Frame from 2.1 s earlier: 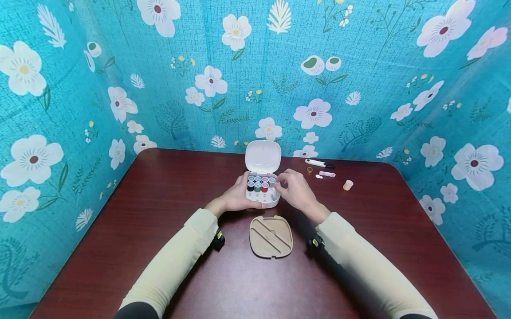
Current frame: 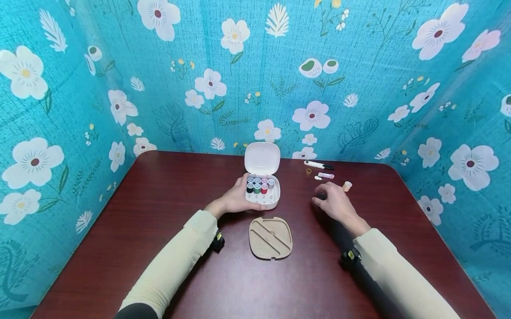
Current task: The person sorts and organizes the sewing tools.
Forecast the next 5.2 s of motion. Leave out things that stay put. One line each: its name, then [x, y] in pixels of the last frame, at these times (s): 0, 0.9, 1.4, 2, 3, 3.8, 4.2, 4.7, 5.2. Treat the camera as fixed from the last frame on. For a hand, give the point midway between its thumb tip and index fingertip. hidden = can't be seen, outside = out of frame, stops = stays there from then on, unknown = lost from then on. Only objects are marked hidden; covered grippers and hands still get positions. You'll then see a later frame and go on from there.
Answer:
peach thread spool: [347, 186] [346, 186] [347, 186] [337, 185] [301, 179] [280, 182] [275, 184] [272, 188] [272, 189]
right hand: [319, 196] [348, 194] [355, 184] [344, 182] [310, 176] [287, 179] [281, 180] [277, 184] [275, 186]

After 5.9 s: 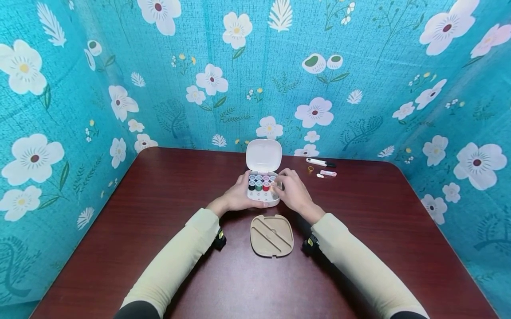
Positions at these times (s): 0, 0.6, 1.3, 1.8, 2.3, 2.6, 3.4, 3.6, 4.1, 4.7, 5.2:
tan divider tray: [271, 236] [271, 236] [271, 236] [271, 236] [271, 238] [271, 234] [270, 180] [267, 177] [263, 184] stops
right hand: [278, 185] [292, 176] [281, 202] [274, 234] [274, 236] [277, 233] [279, 180] [274, 178] [269, 183] stops

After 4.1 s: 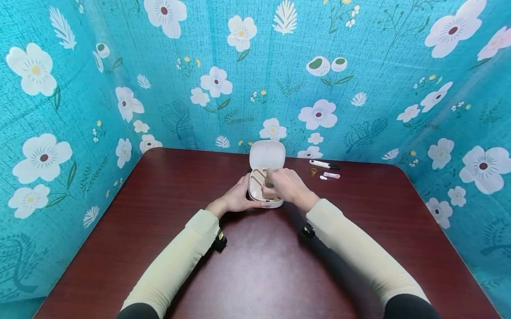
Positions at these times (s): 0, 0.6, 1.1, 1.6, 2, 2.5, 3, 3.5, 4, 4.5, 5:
right hand: [272, 185] [272, 187] [272, 188] [273, 187] [272, 189] [272, 190] [275, 193] [280, 196] [296, 188] [308, 188] [322, 183]

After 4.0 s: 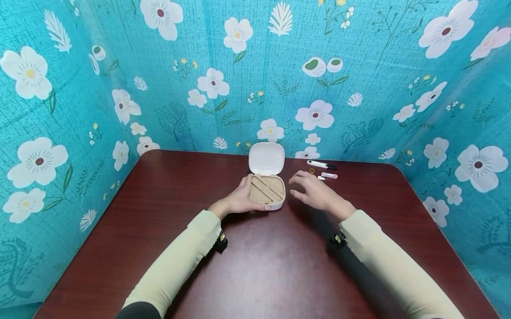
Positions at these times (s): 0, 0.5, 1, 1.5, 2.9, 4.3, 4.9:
small white buttons: [321, 178] [321, 178] [321, 178] [321, 178] [320, 179] [314, 182] [304, 178]
right hand: [294, 189] [306, 188] [319, 183] [325, 180] [324, 178] [319, 180] [308, 177]

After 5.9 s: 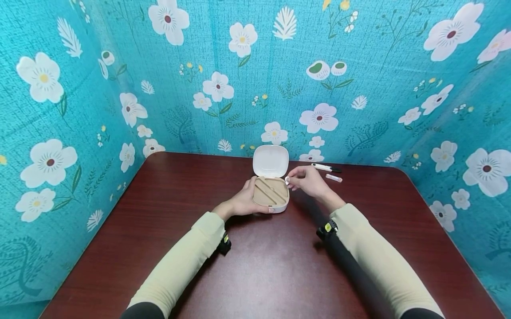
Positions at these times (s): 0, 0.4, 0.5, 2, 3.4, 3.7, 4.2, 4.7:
gold ring thimble: [316, 175] [316, 175] [316, 175] [316, 175] [316, 175] [315, 176] [311, 176] [304, 180]
right hand: [291, 180] [289, 184] [288, 184] [290, 186] [316, 173] [317, 173] [314, 176] [309, 179]

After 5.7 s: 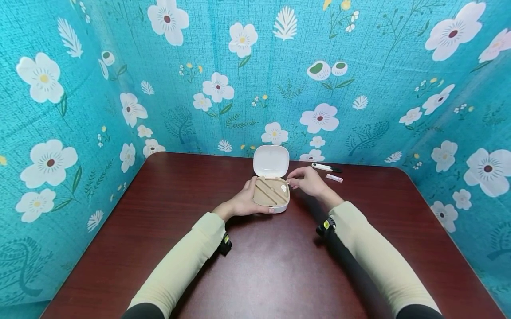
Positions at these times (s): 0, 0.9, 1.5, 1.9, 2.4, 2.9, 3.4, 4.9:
gold ring thimble: [287, 181] [276, 183] stops
pink needle tube: [335, 178] [335, 178] [335, 178] [335, 178] [335, 178] [335, 178] [335, 178] [319, 187]
right hand: [292, 180] [279, 182] [279, 183] [283, 182] [294, 181] [317, 175] [332, 175] [323, 182]

